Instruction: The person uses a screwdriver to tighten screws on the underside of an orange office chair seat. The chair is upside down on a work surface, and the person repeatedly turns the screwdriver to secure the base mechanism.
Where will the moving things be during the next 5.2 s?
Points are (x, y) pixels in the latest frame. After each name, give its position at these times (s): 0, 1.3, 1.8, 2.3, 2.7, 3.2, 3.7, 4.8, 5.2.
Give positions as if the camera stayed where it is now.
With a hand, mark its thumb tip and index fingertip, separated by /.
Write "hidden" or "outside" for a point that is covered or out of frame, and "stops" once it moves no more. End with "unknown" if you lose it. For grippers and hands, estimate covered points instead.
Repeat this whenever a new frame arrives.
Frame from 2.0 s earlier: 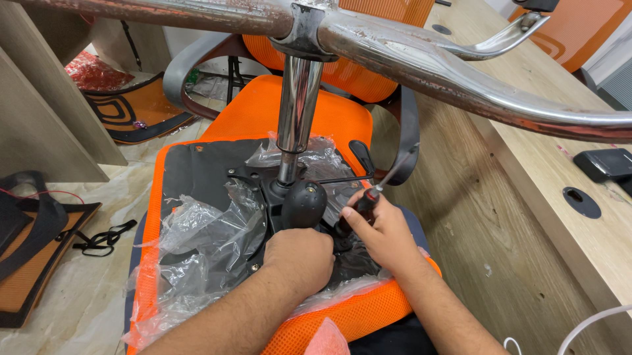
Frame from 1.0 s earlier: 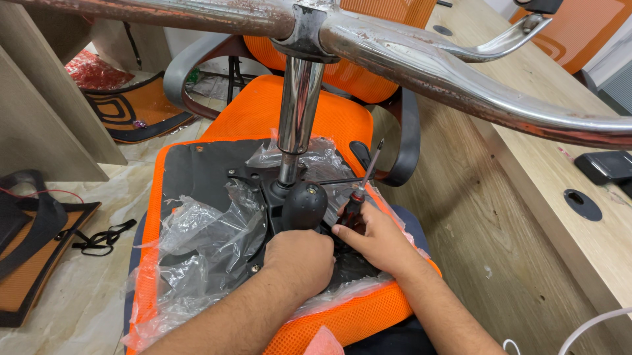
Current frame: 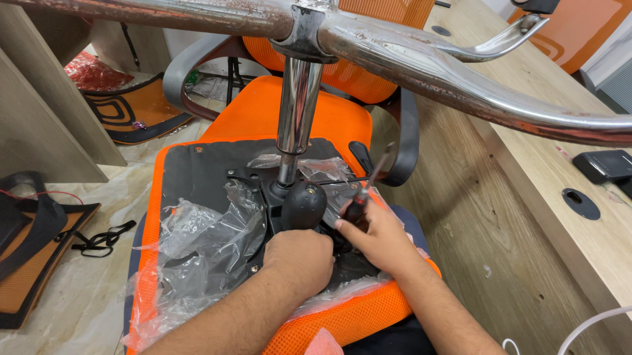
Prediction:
red and black screwdriver: (360, 198) (376, 194) (358, 196) (354, 199) (356, 196) (354, 197) (358, 196) (377, 193) (358, 197)
left hand: (330, 263)/(316, 263) (328, 264)/(315, 265) (331, 263)/(316, 262) (326, 264)/(316, 263) (329, 264)/(316, 263) (330, 264)/(317, 263) (331, 265)/(317, 263) (335, 261)/(324, 241) (334, 265)/(319, 262)
right hand: (339, 227)/(345, 216) (347, 215)/(354, 207) (336, 228)/(341, 217) (336, 237)/(342, 218) (335, 234)/(344, 216) (336, 234)/(345, 215) (335, 233)/(346, 217) (355, 205)/(358, 201) (340, 225)/(348, 215)

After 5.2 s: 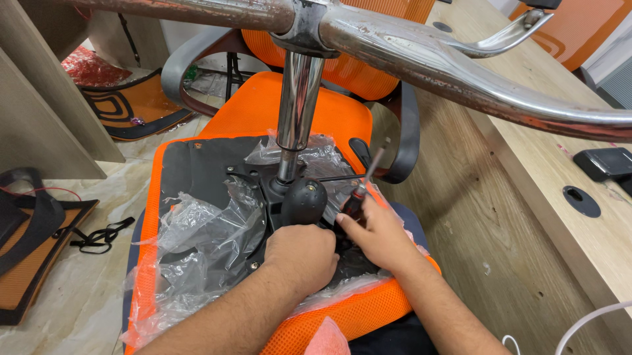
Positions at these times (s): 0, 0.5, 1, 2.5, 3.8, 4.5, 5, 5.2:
red and black screwdriver: (358, 193) (357, 191) (375, 184) (391, 224) (390, 237) (391, 233) stops
left hand: (334, 261)/(319, 257) (335, 260)/(324, 233) (327, 257)/(324, 241) (325, 254)/(332, 242) (331, 253)/(334, 243) stops
right hand: (341, 221)/(349, 211) (338, 223)/(342, 208) (357, 204)/(357, 201) (425, 215)/(415, 209) (423, 226)/(412, 212) (400, 218)/(400, 217) (400, 215)/(400, 219) (399, 228)/(403, 207)

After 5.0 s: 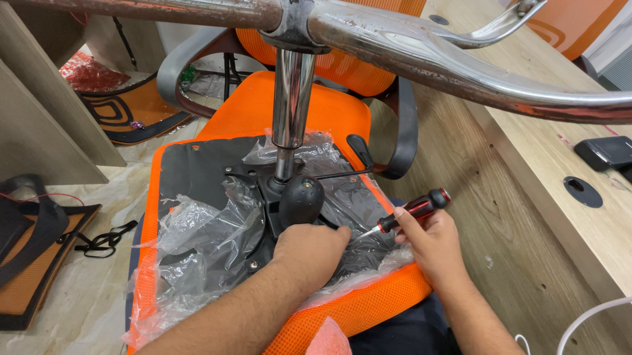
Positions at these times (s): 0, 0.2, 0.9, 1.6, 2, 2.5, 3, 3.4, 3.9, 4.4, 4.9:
right hand: (398, 210)/(398, 215) (396, 224)/(400, 202) (397, 217)/(400, 212) (399, 213)/(396, 199) (396, 208)/(396, 204) (396, 211)/(396, 203) (401, 218)/(397, 198) (397, 207)/(394, 203) stops

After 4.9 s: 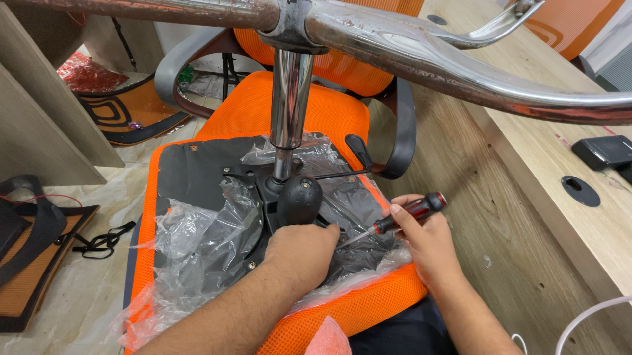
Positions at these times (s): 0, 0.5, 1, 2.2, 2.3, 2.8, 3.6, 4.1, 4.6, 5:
right hand: (396, 209)/(395, 202) (394, 208)/(395, 196) (394, 208)/(394, 196) (390, 226)/(397, 198) (383, 226)/(397, 199) (383, 226)/(396, 201) (387, 225)/(395, 201) (390, 227)/(394, 203) (392, 226)/(399, 203) (398, 230)/(403, 203)

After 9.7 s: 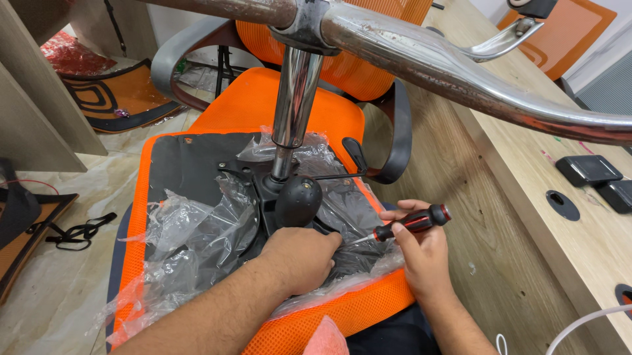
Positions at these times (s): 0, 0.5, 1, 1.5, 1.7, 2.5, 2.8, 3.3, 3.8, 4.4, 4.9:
red and black screwdriver: (386, 232) (382, 233) (385, 235) (382, 227) (384, 226) (368, 142) (358, 133) (355, 132) (362, 139) (356, 136) (363, 140)
left hand: (330, 266)/(328, 251) (331, 265)/(333, 250) (334, 261)/(335, 248) (354, 242)/(341, 239) (349, 223)/(344, 209) (316, 192)/(306, 173) (317, 190)/(303, 170) (316, 189)/(306, 176) (314, 182)/(309, 174) stops
right hand: (396, 223)/(402, 203) (395, 232)/(401, 207) (397, 232)/(402, 209) (390, 226)/(400, 207) (393, 225)/(403, 207) (382, 136)/(397, 99) (369, 126)/(381, 85) (360, 115)/(373, 96) (373, 112)/(378, 106) (363, 127)/(369, 98) (361, 125)/(384, 112)

